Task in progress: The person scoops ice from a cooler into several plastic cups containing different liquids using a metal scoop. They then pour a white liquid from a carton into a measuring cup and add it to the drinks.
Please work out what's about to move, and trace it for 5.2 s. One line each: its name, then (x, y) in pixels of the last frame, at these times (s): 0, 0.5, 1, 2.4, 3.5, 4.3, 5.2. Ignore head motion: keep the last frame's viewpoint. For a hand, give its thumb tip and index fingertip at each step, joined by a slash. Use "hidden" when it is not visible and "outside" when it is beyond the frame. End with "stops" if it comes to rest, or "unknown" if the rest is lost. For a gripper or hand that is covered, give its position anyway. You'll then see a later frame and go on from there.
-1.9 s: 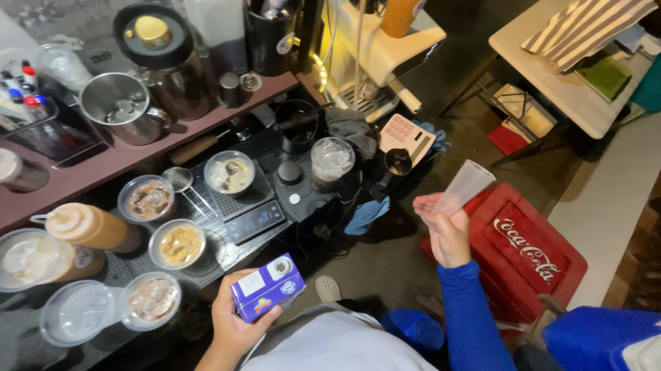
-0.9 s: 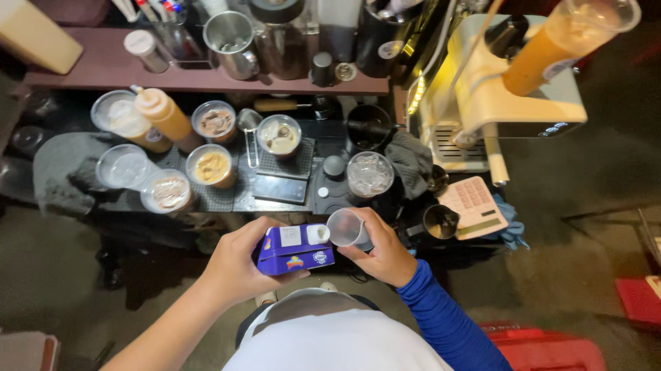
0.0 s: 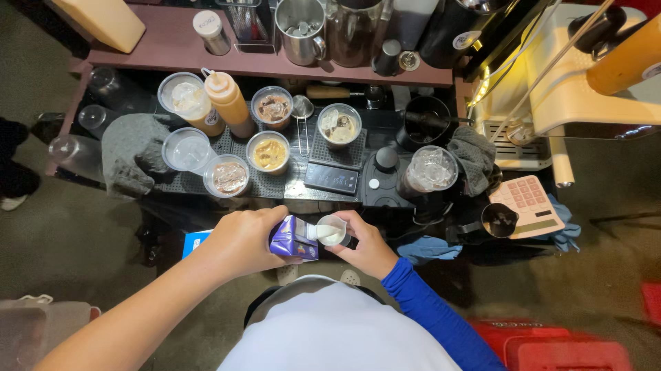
purple milk carton: (293, 239) (284, 240) (285, 240) (322, 256) (314, 256) (309, 248) (307, 244)
clear plastic measuring cup: (334, 232) (324, 234) (324, 235) (481, 195) (481, 185) (481, 178) (461, 215)
left hand: (300, 265)/(286, 225) (290, 263)/(274, 228) (287, 263)/(275, 227) (329, 278)/(318, 240) (323, 276)/(308, 243) (317, 269)/(302, 239) (318, 263)/(300, 234)
right hand: (328, 247)/(331, 216) (317, 249)/(321, 221) (317, 252)/(319, 222) (470, 206)/(488, 182) (477, 201)/(490, 173) (481, 194)/(485, 165) (447, 218)/(474, 199)

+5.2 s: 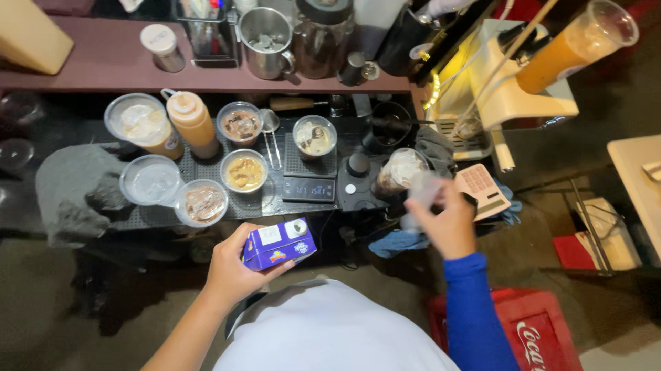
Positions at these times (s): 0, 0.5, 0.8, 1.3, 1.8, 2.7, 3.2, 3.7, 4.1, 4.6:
purple milk carton: (279, 245) (251, 255) (242, 251) (246, 241) (254, 234) (257, 233) (267, 221) (251, 251) (219, 268) (206, 272)
clear plastic measuring cup: (421, 198) (298, 228) (288, 225) (286, 226) (289, 222) (290, 220) (312, 202) (326, 153) (329, 155) (327, 149)
left hand: (292, 263)/(270, 236) (267, 274)/(241, 247) (257, 270)/(228, 243) (259, 264)/(232, 233) (267, 255)/(243, 223) (269, 255)/(245, 221) (282, 241)/(252, 215) (262, 267)/(239, 244) (229, 286)/(206, 262) (216, 289)/(195, 265)
right hand: (410, 203)/(431, 182) (298, 244)/(296, 212) (289, 242)/(286, 211) (283, 243)/(282, 213) (281, 239)/(285, 212) (283, 237)/(288, 207) (303, 219)/(306, 191) (321, 166)/(326, 140) (331, 168)/(333, 144) (332, 164)/(334, 139)

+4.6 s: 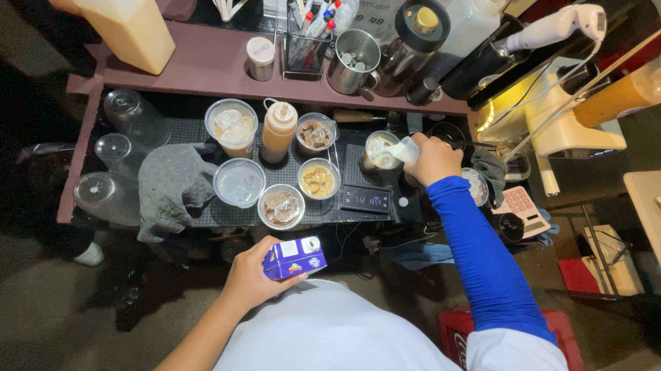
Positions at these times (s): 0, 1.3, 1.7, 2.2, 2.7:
purple milk carton: (294, 259) (297, 254) (331, 231) (345, 205) (338, 197)
clear plastic measuring cup: (405, 151) (413, 170) (367, 208) (364, 193) (350, 188)
left hand: (304, 276)/(283, 250) (308, 271)/(285, 250) (344, 249)/(322, 223) (360, 223)/(334, 198) (349, 217)/(326, 188)
right hand: (408, 167)/(413, 143) (401, 172)/(420, 158) (365, 221)/(368, 194) (360, 205)/(361, 182) (347, 202)/(347, 178)

